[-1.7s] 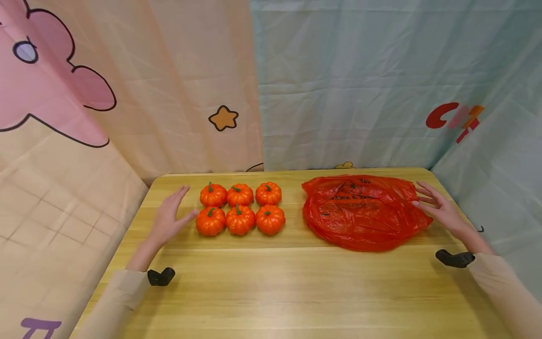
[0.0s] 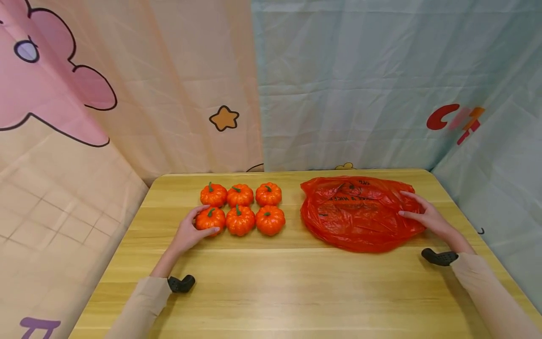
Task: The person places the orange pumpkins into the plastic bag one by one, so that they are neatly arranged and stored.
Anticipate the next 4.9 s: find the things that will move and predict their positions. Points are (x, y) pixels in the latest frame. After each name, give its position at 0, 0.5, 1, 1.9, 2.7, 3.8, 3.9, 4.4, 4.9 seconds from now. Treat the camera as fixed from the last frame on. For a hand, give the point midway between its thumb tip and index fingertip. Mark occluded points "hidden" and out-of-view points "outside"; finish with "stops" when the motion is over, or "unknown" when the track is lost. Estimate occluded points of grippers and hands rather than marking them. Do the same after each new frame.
small orange pumpkin: (211, 220) (211, 221) (212, 216) (247, 206) (285, 200) (331, 194) (335, 194) (356, 194) (370, 192)
left hand: (211, 218) (211, 219) (212, 214) (248, 204) (287, 198) (334, 191) (339, 191) (360, 192) (373, 188)

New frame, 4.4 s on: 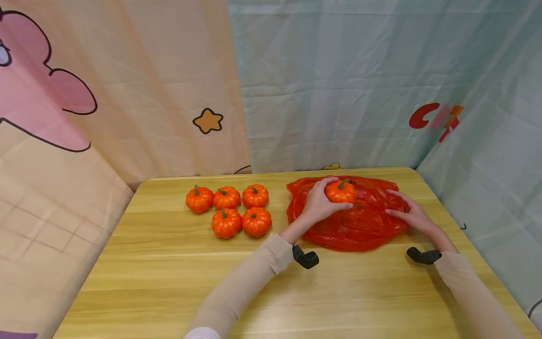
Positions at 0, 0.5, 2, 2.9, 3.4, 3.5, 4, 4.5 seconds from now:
small orange pumpkin: (340, 193) (354, 191) (364, 193) stops
left hand: (345, 191) (358, 187) (365, 190) (362, 194) (363, 192) (362, 192) (359, 189) (349, 185)

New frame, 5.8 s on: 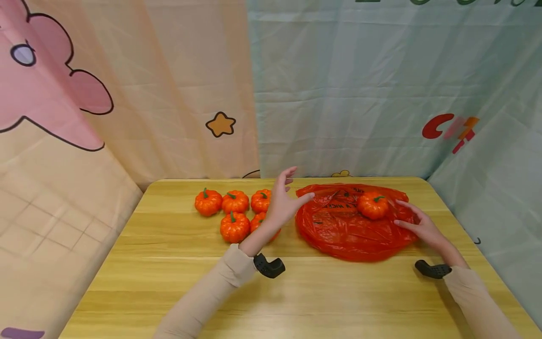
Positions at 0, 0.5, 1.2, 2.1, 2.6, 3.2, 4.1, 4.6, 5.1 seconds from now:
left hand: (304, 180) (264, 186) (213, 196) (197, 201) (202, 200) (202, 201) (203, 203) (202, 204) (197, 202)

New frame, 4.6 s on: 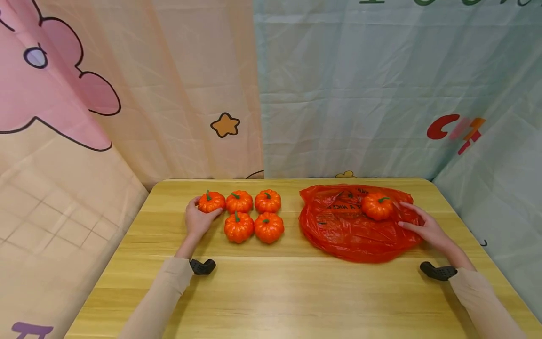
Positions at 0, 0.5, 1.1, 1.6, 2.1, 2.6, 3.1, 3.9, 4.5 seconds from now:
small orange pumpkin: (212, 202) (206, 200) (213, 191) (230, 187) (257, 187) (281, 187) (305, 187) (344, 195) (352, 200)
left hand: (207, 203) (202, 201) (208, 191) (225, 187) (252, 187) (278, 185) (303, 186) (344, 193) (352, 200)

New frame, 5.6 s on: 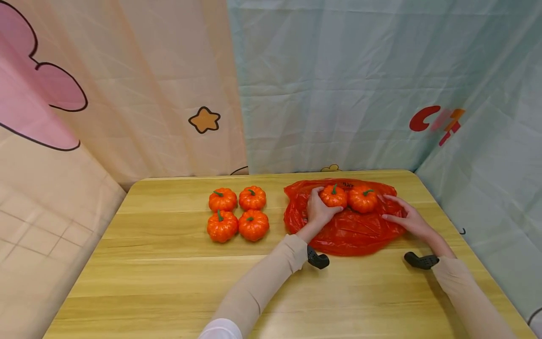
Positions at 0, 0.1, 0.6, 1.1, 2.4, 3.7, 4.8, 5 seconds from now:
left hand: (331, 197) (332, 197) (334, 197) (334, 197) (318, 187) (261, 190) (216, 213) (216, 219)

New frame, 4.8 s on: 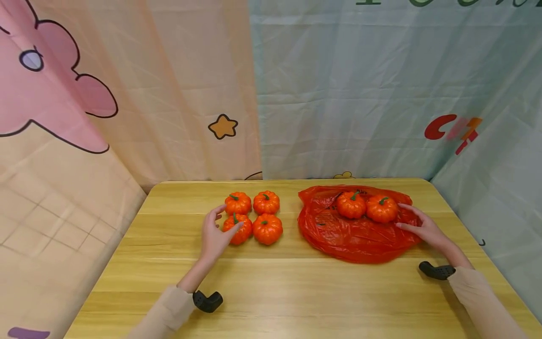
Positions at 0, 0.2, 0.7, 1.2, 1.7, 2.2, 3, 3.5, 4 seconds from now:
small orange pumpkin: (237, 229) (237, 229) (237, 228) (237, 228) (236, 227) (236, 218) (264, 212) (287, 211) (308, 209)
left hand: (231, 215) (231, 221) (234, 225) (235, 226) (235, 227) (233, 218) (263, 211) (287, 209) (309, 207)

